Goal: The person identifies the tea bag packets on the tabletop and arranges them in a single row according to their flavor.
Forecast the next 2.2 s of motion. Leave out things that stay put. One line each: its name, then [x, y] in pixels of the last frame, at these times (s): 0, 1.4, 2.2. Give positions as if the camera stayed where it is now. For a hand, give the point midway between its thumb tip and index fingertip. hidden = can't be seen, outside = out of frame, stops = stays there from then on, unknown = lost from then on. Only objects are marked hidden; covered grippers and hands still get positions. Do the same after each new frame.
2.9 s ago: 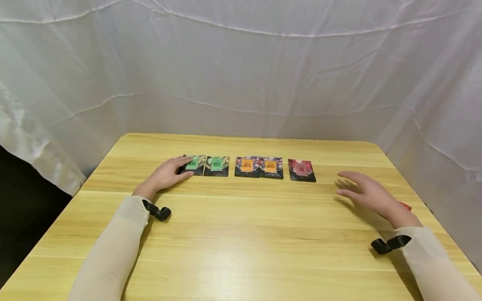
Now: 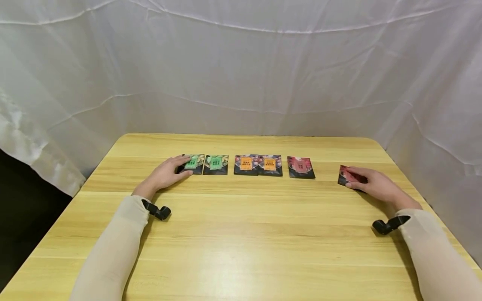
red and black tea bag packet: [352, 176] [325, 168] [325, 168]
right hand: [348, 175] [321, 168] [320, 167]

